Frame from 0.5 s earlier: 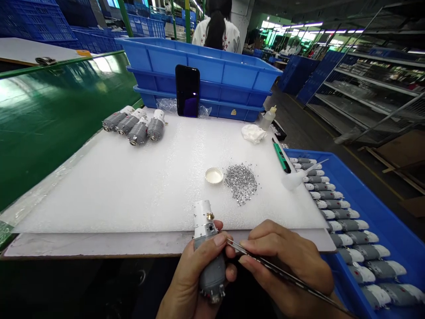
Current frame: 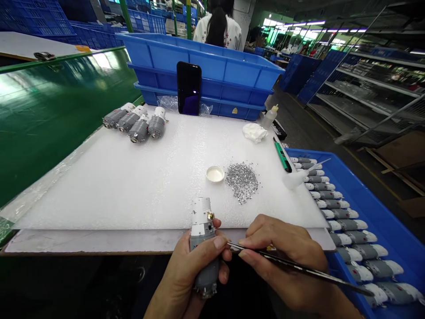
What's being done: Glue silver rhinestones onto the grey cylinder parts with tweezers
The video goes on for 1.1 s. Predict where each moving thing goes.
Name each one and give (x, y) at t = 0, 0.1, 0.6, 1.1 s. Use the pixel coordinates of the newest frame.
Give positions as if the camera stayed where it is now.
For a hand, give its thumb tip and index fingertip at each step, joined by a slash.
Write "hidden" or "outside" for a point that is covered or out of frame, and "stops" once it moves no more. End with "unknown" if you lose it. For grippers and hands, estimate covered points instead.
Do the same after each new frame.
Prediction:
grey and white cylinder part: (204, 247) (203, 246) (199, 244) (196, 242)
black tweezers: (294, 266) (292, 264) (284, 251) (283, 264)
left hand: (225, 232)/(221, 222) (224, 230)/(221, 220) (224, 230)/(225, 230) (216, 227)/(217, 221)
right hand: (245, 253)/(241, 258) (243, 252)/(243, 255) (239, 250)/(244, 255) (234, 251)/(235, 253)

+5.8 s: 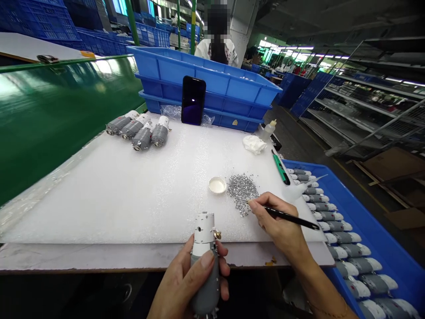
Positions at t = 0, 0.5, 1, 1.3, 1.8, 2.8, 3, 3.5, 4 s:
grey and white cylinder part: (205, 264) (201, 258) (199, 259) (198, 258) (198, 257) (200, 251) (199, 251) (198, 251) (196, 256)
black tweezers: (284, 215) (271, 217) (270, 223) (272, 217) (271, 206) (256, 286) (284, 284) (276, 257) (252, 183)
left hand: (218, 246)/(223, 246) (225, 244)/(216, 231) (223, 241)/(213, 232) (223, 238)/(211, 231) (222, 235)/(211, 229) (218, 235)/(212, 229) (215, 232)/(215, 236) (214, 237)/(217, 241) (210, 234)/(213, 233)
right hand: (249, 203)/(253, 214) (243, 204)/(245, 211) (245, 208)/(244, 214) (244, 204)/(246, 212) (241, 199)/(248, 211) (237, 262)/(224, 260) (236, 259)/(229, 262) (231, 255)/(234, 267) (223, 186)/(234, 198)

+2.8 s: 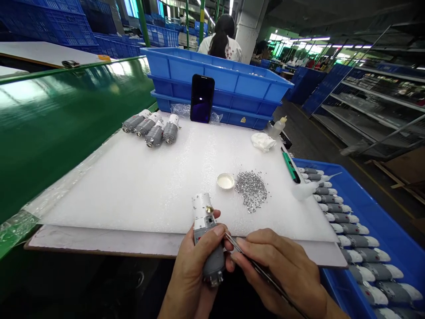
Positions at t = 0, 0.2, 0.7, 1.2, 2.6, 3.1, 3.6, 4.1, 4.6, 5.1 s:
grey and white cylinder part: (209, 240) (208, 240) (206, 241) (205, 245) (207, 245) (209, 242) (209, 243) (206, 243) (206, 242) (210, 258)
black tweezers: (263, 274) (290, 274) (283, 249) (260, 178) (306, 217) (293, 219) (293, 220) (289, 227) (283, 222) (307, 240)
left hand: (226, 227)/(220, 221) (223, 224)/(223, 227) (222, 228)/(225, 233) (219, 225)/(221, 225) (217, 227)/(220, 218) (228, 233)/(227, 237) (228, 234)/(221, 236) (223, 233)/(214, 237) (224, 231)/(213, 234) (209, 234)/(233, 240)
right hand: (245, 252)/(232, 249) (243, 248)/(237, 250) (238, 245)/(242, 256) (231, 181)/(241, 193) (249, 210)/(265, 234) (238, 205)/(253, 231) (239, 207)/(255, 233) (236, 209)/(247, 233) (234, 207)/(247, 231) (256, 219)/(259, 230)

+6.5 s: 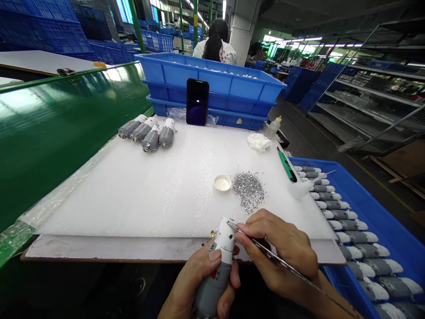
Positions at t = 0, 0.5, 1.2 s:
grey and white cylinder part: (218, 267) (210, 255) (204, 249)
black tweezers: (287, 265) (283, 214) (275, 200)
left hand: (220, 245)/(241, 281) (221, 239)/(226, 231) (224, 232)/(214, 225)
right hand: (242, 234)/(236, 239) (251, 202)/(254, 208) (246, 193)/(254, 206)

